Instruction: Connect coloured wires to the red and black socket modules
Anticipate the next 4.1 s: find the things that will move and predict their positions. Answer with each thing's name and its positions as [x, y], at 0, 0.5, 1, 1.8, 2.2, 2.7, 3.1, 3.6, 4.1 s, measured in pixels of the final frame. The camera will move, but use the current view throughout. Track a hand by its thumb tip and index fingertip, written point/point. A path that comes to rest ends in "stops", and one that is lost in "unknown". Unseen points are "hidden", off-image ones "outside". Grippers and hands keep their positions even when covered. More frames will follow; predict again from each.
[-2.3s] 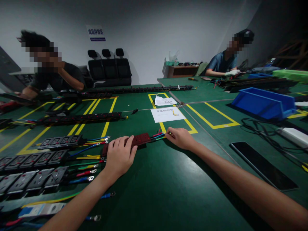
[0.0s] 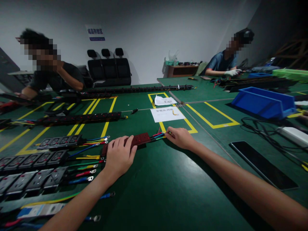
red socket module with coloured wires: [127, 143] [127, 143] [129, 148] [86, 125] [64, 123] [62, 132] [61, 134] stops
left hand: [135, 145]/[132, 136] [135, 145]/[133, 137] [137, 149]/[134, 138] [92, 125]/[102, 120] [68, 129]/[78, 121] [65, 138]/[75, 129] unknown
right hand: [166, 134]/[168, 135] [166, 135]/[169, 138] [169, 129]/[170, 133] [170, 127]/[171, 130] [168, 129]/[171, 134] stops

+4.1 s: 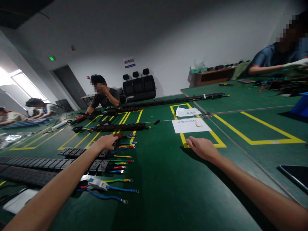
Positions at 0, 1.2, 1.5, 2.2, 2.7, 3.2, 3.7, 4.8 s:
red socket module with coloured wires: [109, 137] [108, 139] [108, 139] [99, 144] stops
black socket module with coloured wires: hidden [157, 159] [157, 159] [157, 159] [150, 156] stops

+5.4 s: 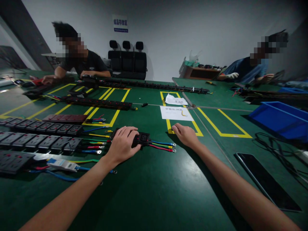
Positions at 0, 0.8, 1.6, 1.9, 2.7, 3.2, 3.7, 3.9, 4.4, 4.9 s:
left hand: [139, 143]/[139, 136] [139, 143]/[138, 142] [141, 143]/[141, 143] [141, 143]/[140, 143] [143, 145]/[140, 128] [145, 144]/[140, 132] [145, 144]/[140, 132] [141, 144]/[143, 131] [140, 147]/[144, 138] [142, 148]/[144, 136]

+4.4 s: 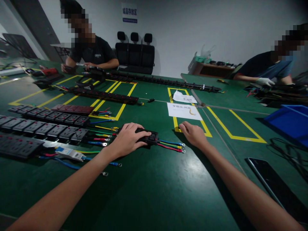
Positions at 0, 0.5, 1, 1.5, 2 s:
left hand: [145, 142]/[149, 134] [147, 144]/[150, 132] [149, 144]/[149, 130] stops
right hand: [181, 126]/[181, 129] [181, 126]/[181, 130] [166, 134]/[165, 125] [156, 144]/[154, 132] [155, 147]/[154, 128]

